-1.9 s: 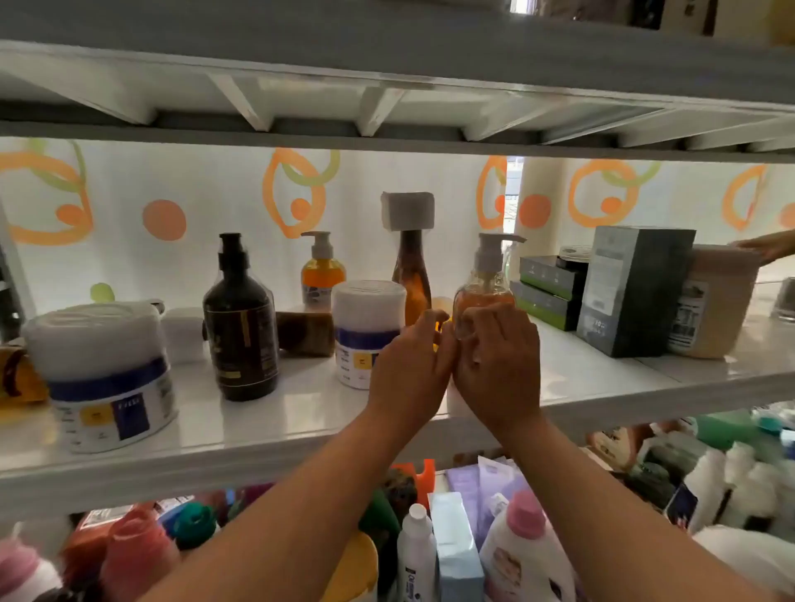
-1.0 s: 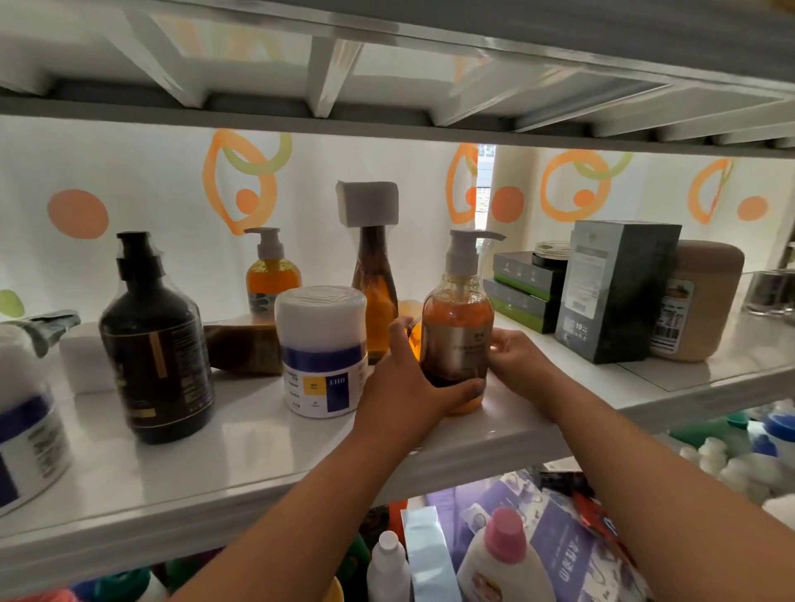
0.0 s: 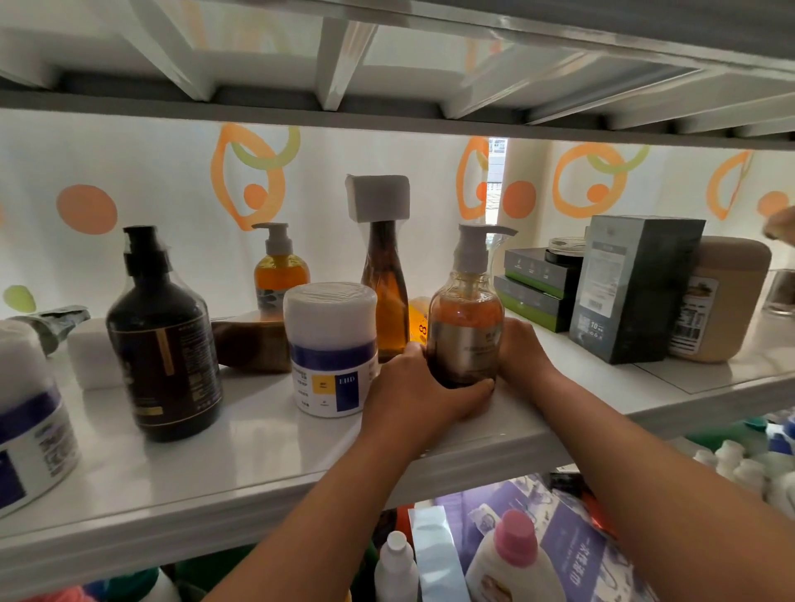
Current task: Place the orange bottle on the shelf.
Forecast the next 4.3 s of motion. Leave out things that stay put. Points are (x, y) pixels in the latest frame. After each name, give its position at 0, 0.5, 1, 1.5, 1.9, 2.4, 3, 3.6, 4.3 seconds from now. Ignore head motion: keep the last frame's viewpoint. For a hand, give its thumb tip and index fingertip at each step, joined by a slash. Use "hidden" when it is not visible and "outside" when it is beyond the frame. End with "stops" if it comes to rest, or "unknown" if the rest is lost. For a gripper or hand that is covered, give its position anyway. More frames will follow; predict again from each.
orange bottle with black band and silver cap: (419, 323) (510, 345) (527, 349) (554, 353) (598, 349) (609, 345) (620, 348) (600, 364) (600, 364)
left hand: (493, 377)/(440, 341) (496, 379)/(447, 343) (497, 378)/(444, 337) (533, 399)/(510, 356) (610, 353)/(572, 333) (635, 352)/(606, 339) (631, 353)/(600, 331) (530, 350)/(534, 355) (58, 378)/(92, 390)
right hand: (472, 334)/(472, 336) (493, 342)/(496, 308) (501, 362)/(525, 316) (551, 371)/(576, 328) (595, 362)/(620, 331) (616, 356)/(642, 331) (609, 353)/(657, 316) (569, 322)/(601, 285) (106, 398)/(150, 350)

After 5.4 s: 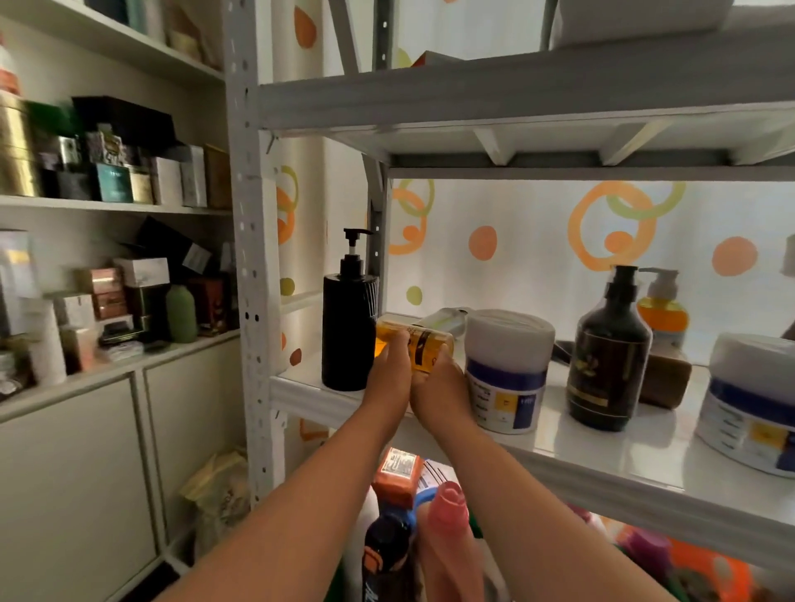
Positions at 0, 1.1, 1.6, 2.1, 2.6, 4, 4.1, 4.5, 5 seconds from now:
orange bottle with black band and silver cap: (414, 345) (403, 344) (404, 344) (412, 352) (432, 326) outside outside outside outside
left hand: (406, 330)/(428, 346) (397, 344)/(418, 359) (395, 347)/(406, 354) (412, 363)/(406, 353) (433, 336)/(435, 325) outside outside outside outside
right hand: (407, 370)/(419, 345) (406, 348)/(424, 326) (420, 349)/(429, 346) (417, 371)/(435, 361) (445, 338)/(461, 335) unknown

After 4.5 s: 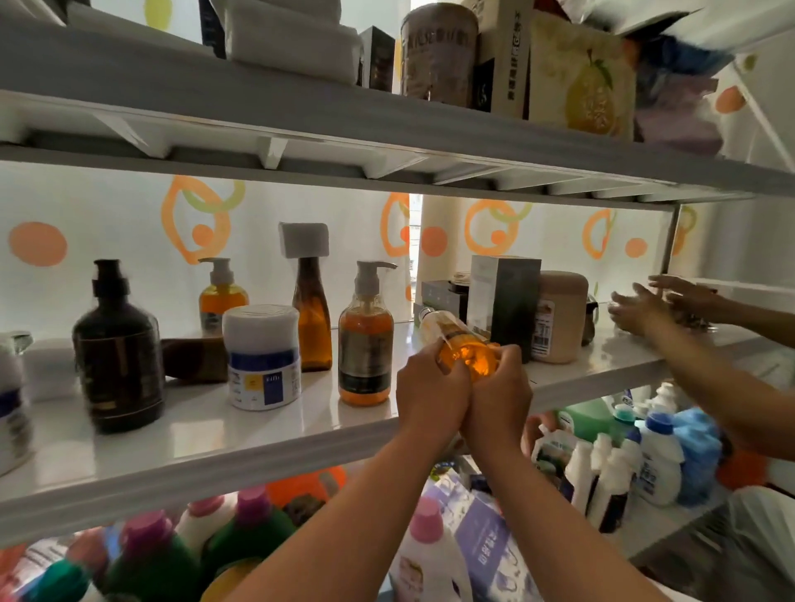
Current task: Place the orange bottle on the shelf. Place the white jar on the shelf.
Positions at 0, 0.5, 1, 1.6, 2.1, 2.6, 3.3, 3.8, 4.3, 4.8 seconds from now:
orange bottle with black band and silver cap: (458, 344) (436, 360) (441, 358) (442, 360) (439, 361) (436, 359) (438, 366) stops
orange pump bottle with gold and black label: (365, 351) (365, 351) (365, 351) (365, 351) (365, 351) (365, 351) (365, 351) (372, 343) (373, 346) (384, 347)
left hand: (466, 351)/(455, 334) (437, 368)/(423, 341) (455, 367)/(430, 343) (455, 372)/(434, 336) (455, 369)/(435, 337) (450, 368)/(435, 337) (357, 341)/(362, 342) (365, 384)/(343, 347) (355, 380)/(343, 349) (358, 381)/(354, 356)
right hand: (464, 356)/(485, 350) (440, 372)/(464, 365) (448, 370)/(475, 349) (448, 374)/(477, 345) (446, 373)/(482, 344) (442, 375)/(487, 342) (362, 368)/(399, 334) (349, 389)/(385, 342) (348, 392)/(382, 352) (354, 394)/(387, 357)

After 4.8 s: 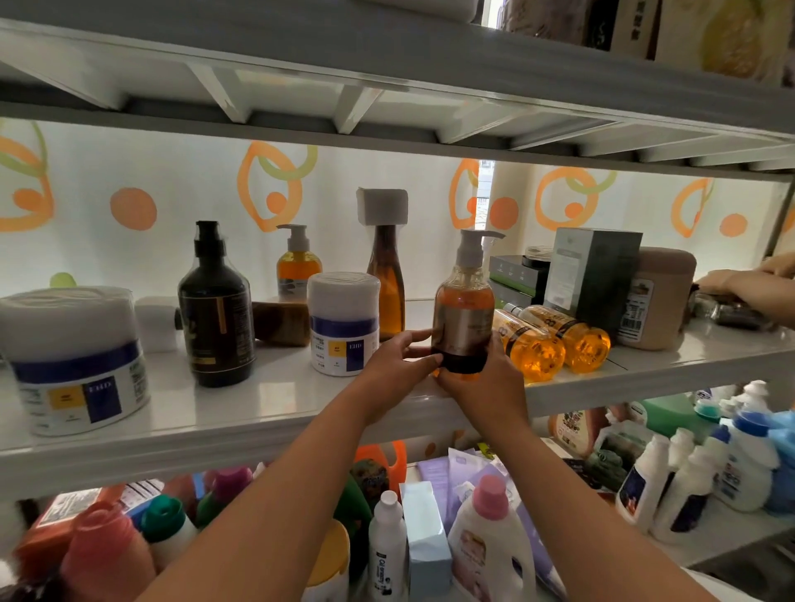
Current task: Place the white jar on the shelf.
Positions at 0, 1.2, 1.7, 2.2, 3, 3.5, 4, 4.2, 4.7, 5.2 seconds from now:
orange pump bottle with black character on white label: (298, 277) (298, 277) (298, 277) (307, 267) (300, 267) (300, 267) (289, 228) (292, 212) (294, 202) (363, 253)
left hand: (442, 354)/(435, 328) (298, 282)/(324, 276) (287, 238)/(305, 233) (277, 248)/(278, 235) (283, 256)/(286, 252) (289, 258)/(294, 252) (297, 245)/(281, 214) (299, 239)/(286, 205) (308, 261)/(287, 208) (373, 279)/(332, 241)
right hand: (436, 367)/(469, 332) (325, 300)/(352, 273) (283, 239)/(302, 218) (286, 233)/(307, 216) (280, 237)/(300, 223) (290, 242)/(301, 223) (287, 198)/(296, 166) (296, 183)/(305, 149) (286, 184)/(300, 131) (373, 190)/(381, 104)

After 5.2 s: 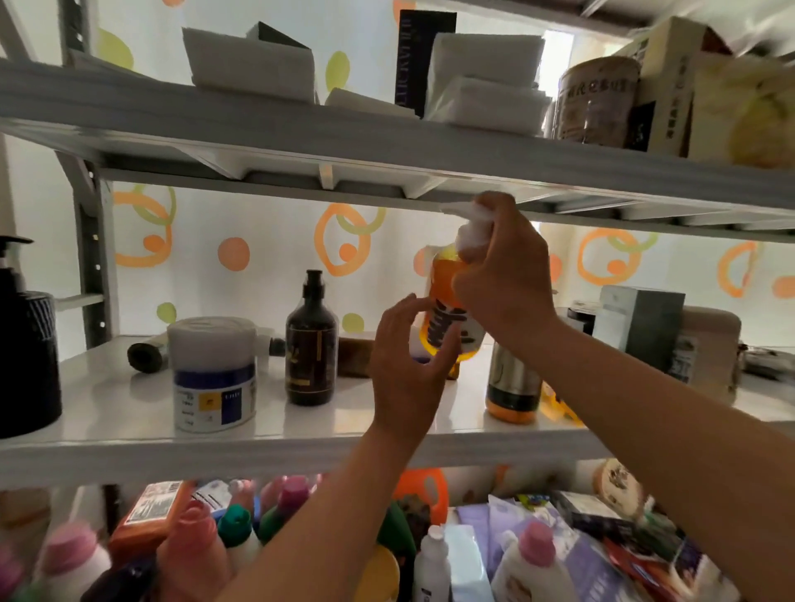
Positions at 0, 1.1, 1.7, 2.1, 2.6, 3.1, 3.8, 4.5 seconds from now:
orange pump bottle with black character on white label: (453, 304) (459, 376) (458, 372) (457, 368) (456, 367) (458, 367) stops
left hand: (458, 324)/(430, 294) (467, 361)/(441, 326) (469, 394)/(439, 346) (461, 393)/(442, 355) (459, 391)/(434, 351) (459, 391)/(436, 352) (372, 363)/(366, 351) (211, 379)/(154, 339)
right hand: (465, 259)/(475, 200) (458, 329)/(462, 284) (451, 362)/(480, 322) (455, 375)/(489, 325) (451, 376)/(474, 352) (454, 375)/(475, 348) (374, 385)/(386, 374) (200, 394)/(249, 347)

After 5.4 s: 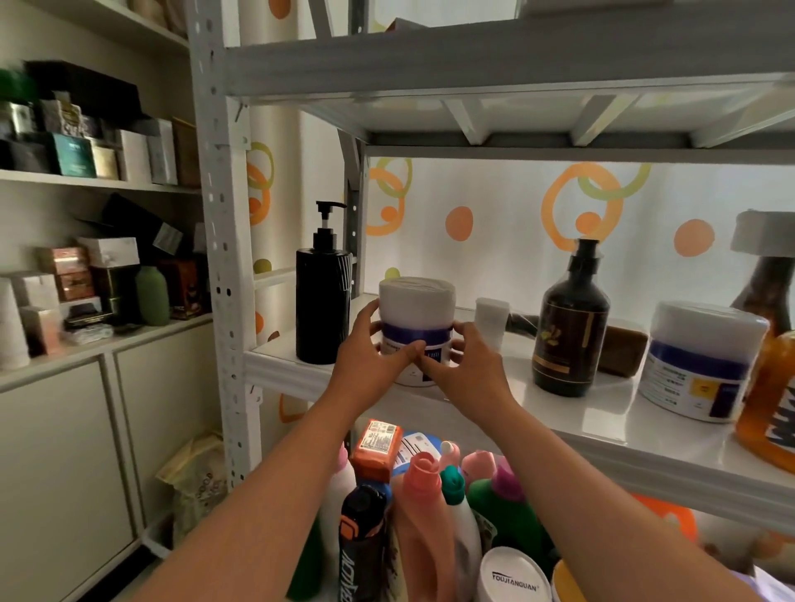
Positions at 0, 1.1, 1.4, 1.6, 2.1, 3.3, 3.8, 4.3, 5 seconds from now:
white jar with blue band: (699, 360) (699, 360) (699, 360) (699, 360) (699, 360) (690, 353) (675, 362) (658, 357) (511, 340)
left hand: (423, 339)/(382, 294) (526, 347)/(501, 323) (658, 362)/(648, 337) (676, 350)/(671, 339) (592, 337)/(580, 340) (666, 354)/(644, 350) (682, 409)/(641, 352) (670, 405)/(620, 339) (528, 382)/(479, 327)
right hand: (412, 350)/(444, 321) (524, 354)/(548, 329) (635, 371)/(686, 334) (651, 374)/(723, 334) (634, 386)/(702, 341) (654, 382)/(729, 344) (667, 418)/(683, 393) (656, 407)/(694, 384) (525, 385)/(543, 350)

